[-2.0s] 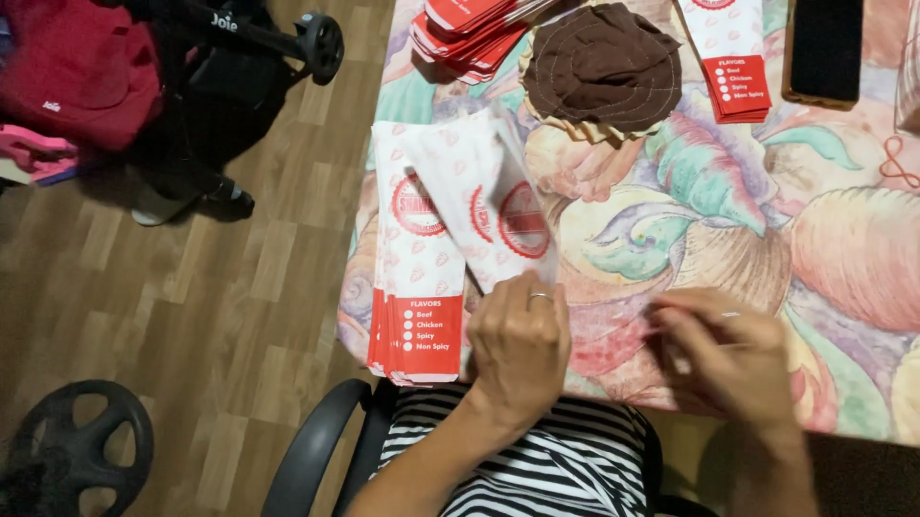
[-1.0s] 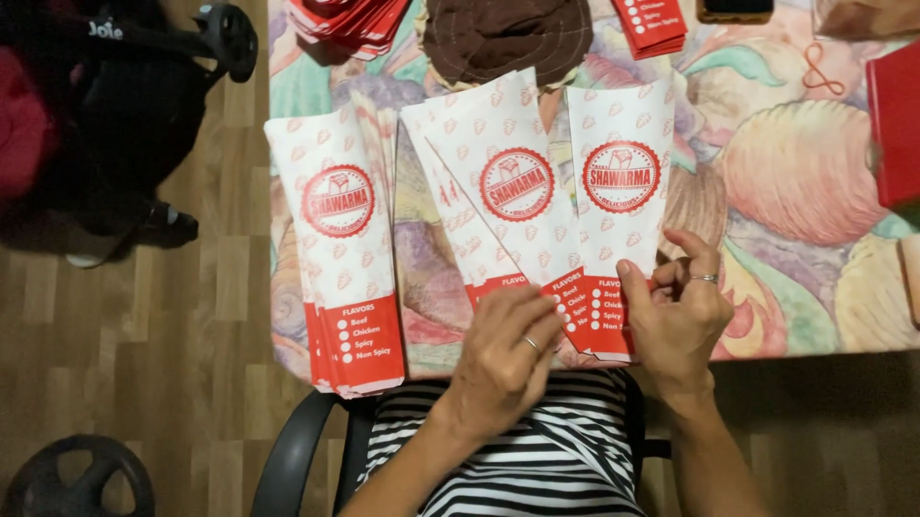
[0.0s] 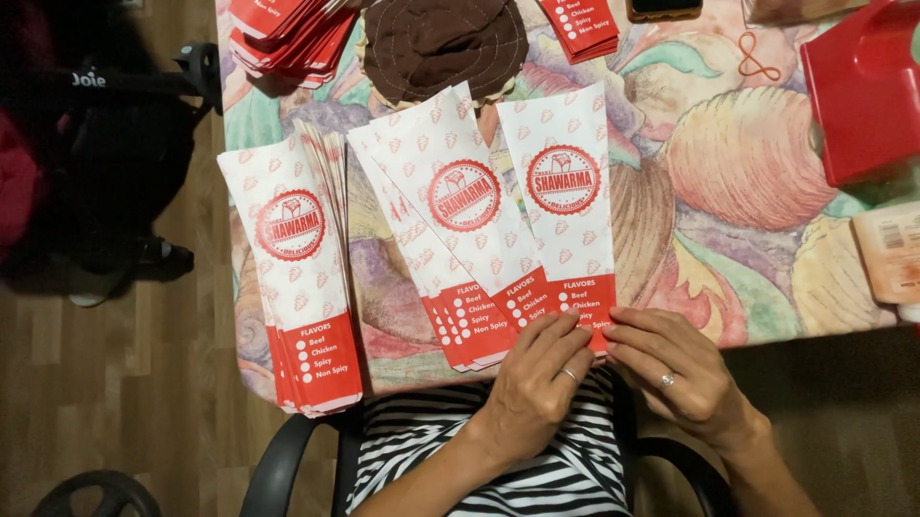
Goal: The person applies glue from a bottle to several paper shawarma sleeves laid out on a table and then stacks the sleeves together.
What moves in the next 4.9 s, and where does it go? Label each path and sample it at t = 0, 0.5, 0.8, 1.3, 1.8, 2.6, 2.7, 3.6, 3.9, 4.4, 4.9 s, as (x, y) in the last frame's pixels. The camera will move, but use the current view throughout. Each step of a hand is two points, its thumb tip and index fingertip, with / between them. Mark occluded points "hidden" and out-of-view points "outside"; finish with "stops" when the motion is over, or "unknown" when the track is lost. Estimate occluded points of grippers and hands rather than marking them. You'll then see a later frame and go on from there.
white and red shawarma sleeve: (566, 218) (580, 214) (586, 206) (592, 199) (603, 203) (770, 184) (777, 184) stops
white and red shawarma sleeve: (479, 230) (479, 230) (479, 230) (479, 230) (479, 230) (501, 215) (499, 218) (575, 215) stops
left hand: (587, 351)/(589, 350) (599, 360)/(592, 352) (600, 335)/(596, 337) (591, 330)/(604, 318) (602, 336)/(595, 318) (575, 339)/(576, 319) (572, 340)/(572, 323) (590, 350)/(588, 340) (588, 335)/(586, 332) (571, 334)/(591, 326) (584, 339)/(591, 297)
right hand: (615, 365)/(611, 350) (646, 374)/(621, 346) (624, 336)/(630, 334) (644, 326)/(636, 320) (612, 289)/(656, 249) (803, 249)/(812, 251) (816, 249)/(835, 258) (619, 355)/(618, 338) (614, 330)/(623, 331) (631, 327)/(624, 327) (794, 280)/(842, 258)

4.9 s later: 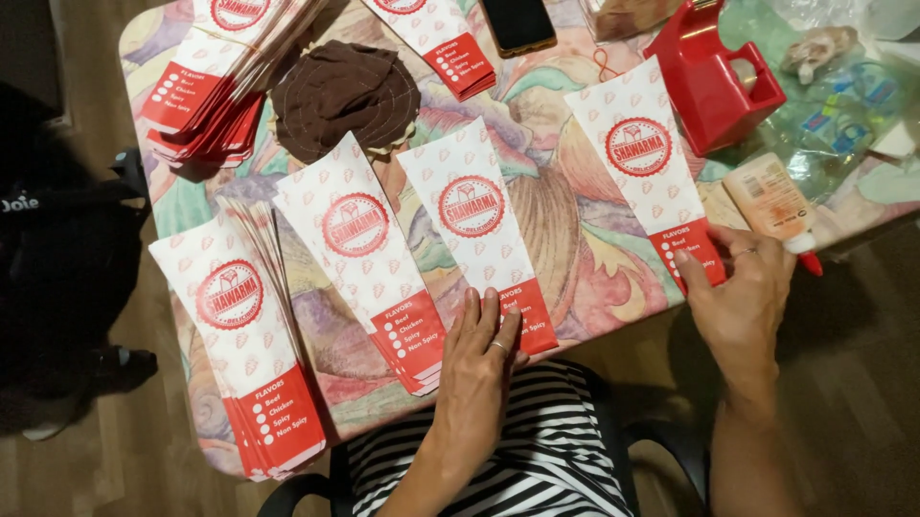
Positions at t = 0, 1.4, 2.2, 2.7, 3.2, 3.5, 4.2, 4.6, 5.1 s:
white and red shawarma sleeve: (650, 182) (628, 187) stops
white and red shawarma sleeve: (483, 241) (586, 203) (583, 198) (571, 200) (570, 204) (564, 198) (561, 213) stops
white and red shawarma sleeve: (371, 260) (371, 260) (371, 260) (371, 260) (371, 260) (371, 260) (371, 260) (345, 282) (367, 263)
small stack of shawarma sleeves: (367, 266) (367, 266) (367, 266) (367, 266) (367, 266) (367, 266) (367, 266) (291, 298) (282, 273)
left hand: (522, 351)/(516, 311) (605, 326)/(612, 305) (604, 317)/(613, 299) (603, 307)/(605, 300) (607, 311)/(609, 302) (610, 319)/(604, 308) (359, 362)/(323, 334) (357, 346)/(340, 314) (363, 333)/(348, 306)
right hand: (684, 256)/(714, 229) (620, 232)/(640, 213) (632, 223)/(656, 213) (705, 258)/(716, 251) (690, 267)/(699, 261) (689, 258)/(705, 253) (410, 331)/(427, 301) (389, 313)/(410, 276) (399, 279)/(419, 280)

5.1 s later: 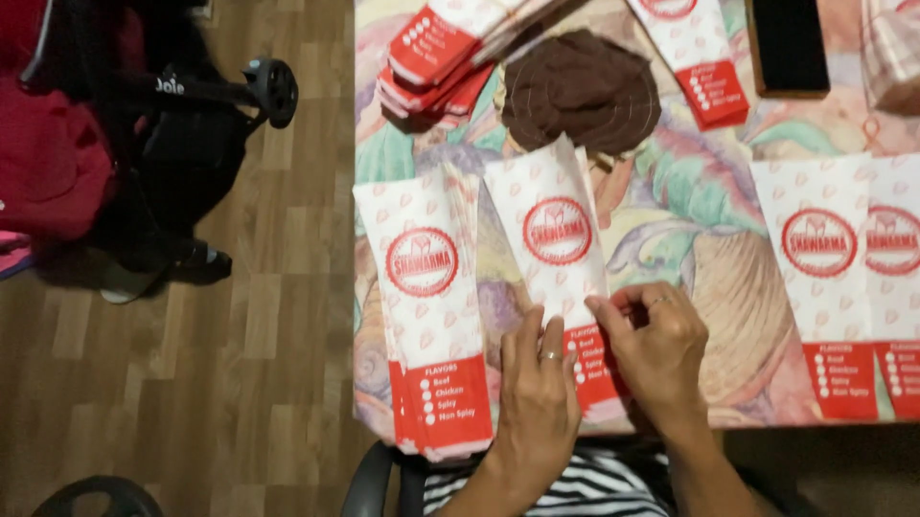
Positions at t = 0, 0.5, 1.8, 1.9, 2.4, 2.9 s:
white and red shawarma sleeve: (566, 270) (693, 256) (753, 285) (753, 286) (748, 283) (742, 281)
left hand: (567, 351)/(557, 317) (571, 338)/(562, 308) (749, 425)/(747, 412) (752, 421)/(747, 408) (742, 410)/(745, 399) (728, 414)/(742, 385)
right hand: (596, 298)/(621, 307) (740, 291)/(756, 299) (770, 425)/(778, 418) (773, 419)/(777, 418) (763, 412)/(771, 406) (840, 420)/(863, 408)

